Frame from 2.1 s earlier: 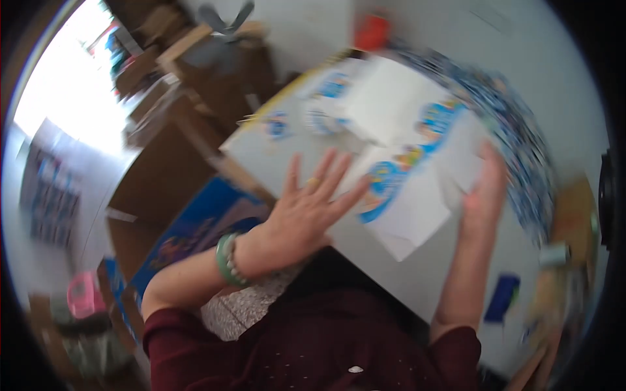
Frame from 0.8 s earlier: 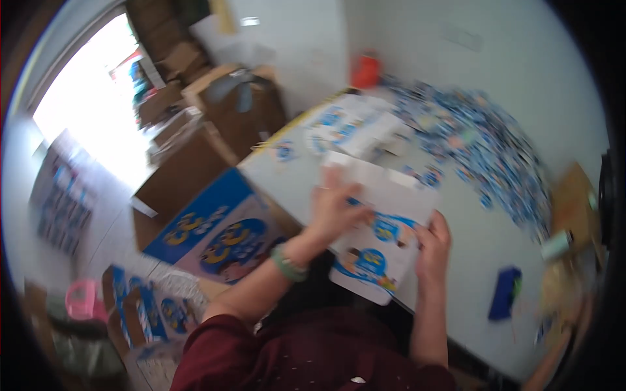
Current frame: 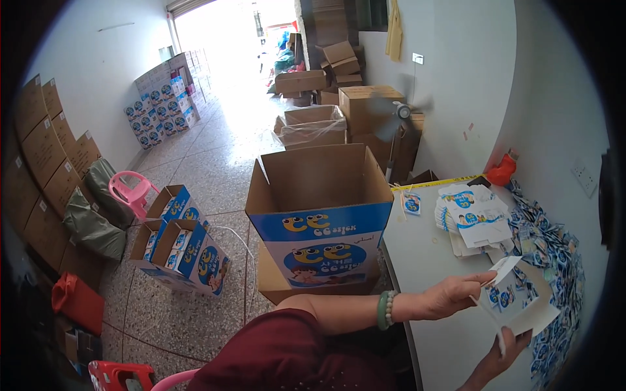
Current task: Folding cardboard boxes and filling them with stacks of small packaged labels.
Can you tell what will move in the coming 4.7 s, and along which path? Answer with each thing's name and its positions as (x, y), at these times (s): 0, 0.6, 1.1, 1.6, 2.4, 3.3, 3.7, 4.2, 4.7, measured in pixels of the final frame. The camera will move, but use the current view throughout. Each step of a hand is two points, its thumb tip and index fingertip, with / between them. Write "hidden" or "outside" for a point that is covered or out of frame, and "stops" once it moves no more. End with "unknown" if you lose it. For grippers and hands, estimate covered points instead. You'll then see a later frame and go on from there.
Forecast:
small white and blue folding box: (511, 305) (474, 311) (473, 310) (473, 317) (467, 323) (451, 322) (444, 331) (441, 329) (436, 335)
left hand: (472, 306)/(471, 304) (451, 312)/(444, 306) (451, 312)/(448, 301) (444, 308)/(454, 296) (458, 300)/(469, 284) (454, 304)/(446, 296) (455, 305)/(450, 303) stops
right hand: (506, 332)/(517, 322) (465, 339)/(478, 330) (465, 329)/(482, 319) (485, 336)/(484, 329) (477, 328)/(490, 313) (460, 328)/(473, 307) (468, 318)/(465, 318) (462, 328)/(468, 315) (455, 330)/(467, 310)

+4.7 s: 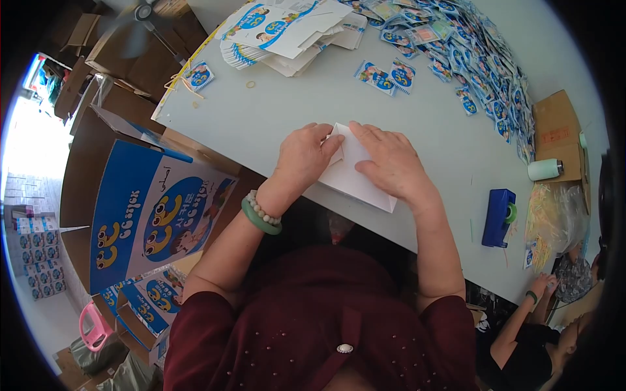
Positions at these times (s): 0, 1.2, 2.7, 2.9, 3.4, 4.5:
small white and blue folding box: (352, 172) (248, 122) hidden hidden (243, 113) (243, 113)
left hand: (337, 137)/(329, 133) (303, 156)/(306, 147) (400, 31)/(406, 29) (409, 49)/(424, 49) (412, 70)/(408, 61) (351, 154)/(350, 144)
right hand: (367, 158)/(360, 125) (337, 138)/(322, 121) (468, 50)/(468, 54) (468, 61)/(464, 63) (463, 77)/(462, 73) (377, 137)/(372, 139)

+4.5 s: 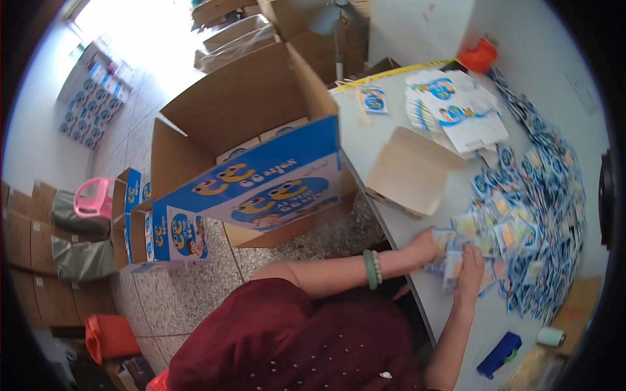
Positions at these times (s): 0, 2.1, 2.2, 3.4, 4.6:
stack of blue-edged clear packets: (440, 244) (436, 239) (438, 240) (421, 239) (433, 246)
left hand: (447, 250)/(449, 241) (444, 232)/(447, 228) (446, 233)/(450, 229) (429, 231)/(430, 223) (445, 237)/(447, 235)
right hand: (468, 248)/(462, 246) (485, 258)/(490, 257) (484, 261)/(488, 259) (463, 235)/(472, 231) (478, 276)/(485, 266)

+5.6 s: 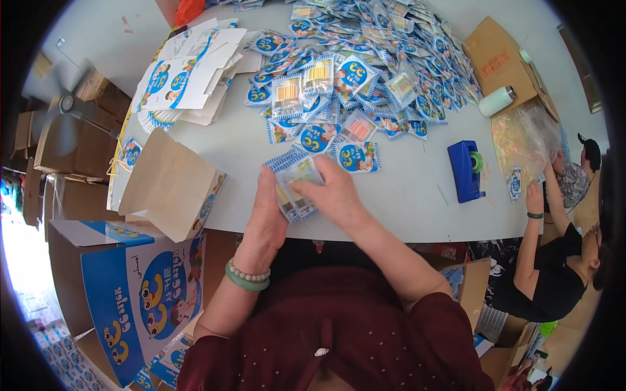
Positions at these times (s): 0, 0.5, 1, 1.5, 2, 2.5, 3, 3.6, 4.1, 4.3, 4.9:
stack of blue-edged clear packets: (295, 186) (279, 194) (285, 195) (256, 183) (251, 200) (269, 204) (279, 205) stops
left hand: (285, 170)/(288, 159) (276, 176)/(282, 168) (285, 177)/(287, 170) (257, 169)/(264, 162) (244, 187)/(253, 175) (269, 193)/(274, 180) (278, 192)/(284, 181) stops
right hand: (299, 185)/(305, 174) (369, 136)/(360, 126) (374, 175)/(376, 162) (267, 186)/(272, 165) (318, 107)/(298, 93) (378, 176)/(362, 163) (333, 123)/(321, 116) (347, 166)/(351, 148) (318, 156)/(311, 136) (340, 163)/(343, 134) (347, 181)/(343, 155)

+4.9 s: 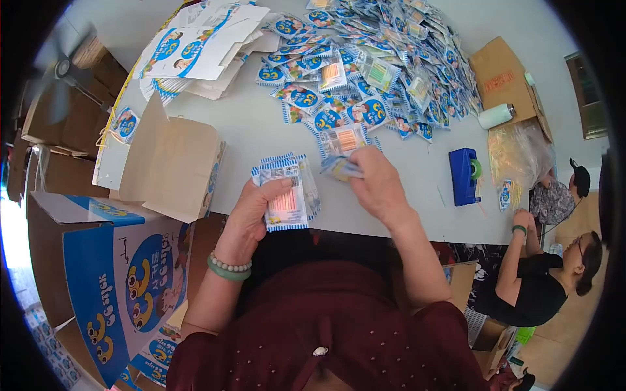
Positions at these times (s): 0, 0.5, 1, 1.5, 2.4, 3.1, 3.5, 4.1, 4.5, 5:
small white and blue folding box: (176, 164) (176, 164) (176, 164) (176, 164) (188, 147) stops
stack of blue-edged clear packets: (286, 193) (286, 192) (295, 177) (258, 189) (204, 161) (206, 161) (179, 155) stops
stack of blue cartoon-printed packets: hidden hidden hidden hidden hidden hidden (340, 182) (327, 178) (329, 178) (302, 173)
left hand: (288, 183)/(291, 169) (289, 180)/(291, 167) (297, 158)/(294, 146) (257, 182)/(256, 157) (214, 147)/(184, 136) (210, 174)/(196, 146) (328, 202)/(323, 191) (321, 187)/(320, 174) (319, 170)/(324, 160) (298, 162)/(299, 154)
right hand: (355, 174)/(354, 147) (352, 156)/(345, 131) (337, 172)/(328, 143) (284, 168)/(278, 160) (231, 179)/(242, 165) (294, 153)/(294, 135) (355, 166)/(352, 147) (389, 170)/(388, 166) (346, 179)/(346, 169) (362, 200)/(360, 186)

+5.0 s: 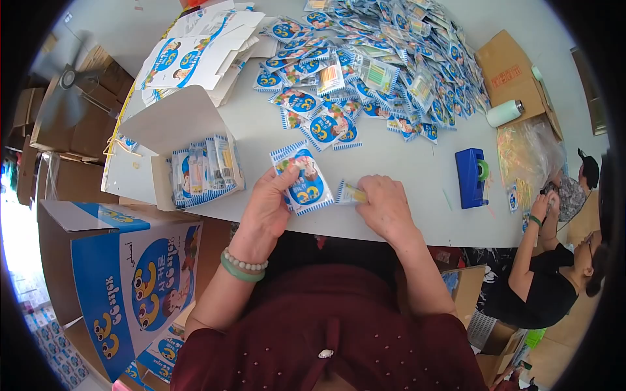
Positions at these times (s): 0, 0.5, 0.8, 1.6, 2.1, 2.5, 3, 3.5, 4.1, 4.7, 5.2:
stack of blue cartoon-printed packets: (302, 178) (284, 172) (255, 161) (274, 167) (268, 166) (273, 167) (257, 172) (265, 168) (276, 166) (289, 169) (278, 179)
packet with yellow sticks: (352, 194) (316, 131) (347, 131) (274, 164) (267, 163) (272, 165) hidden hidden hidden hidden hidden
blue cartoon-printed packet: hidden hidden hidden (331, 151) (332, 160) (333, 165) hidden hidden hidden hidden hidden
left hand: (298, 168)/(300, 159) (282, 162)/(282, 153) (254, 154)/(258, 145) (279, 160)/(274, 148) (270, 161)/(265, 149) (280, 163)/(272, 150) (250, 154)/(257, 148) (255, 152)/(263, 147) (265, 151)/(271, 144) (284, 152)/(283, 155) (275, 161)/(277, 162)
right hand: (365, 204)/(363, 190) (330, 141)/(326, 116) (352, 148)/(353, 128) (345, 156)/(351, 152) (336, 128)/(349, 127) (333, 158)/(348, 153) (279, 123)/(282, 121) (331, 124)/(332, 117) (293, 159)/(303, 143) (370, 96)/(370, 73) (373, 189)/(358, 169)

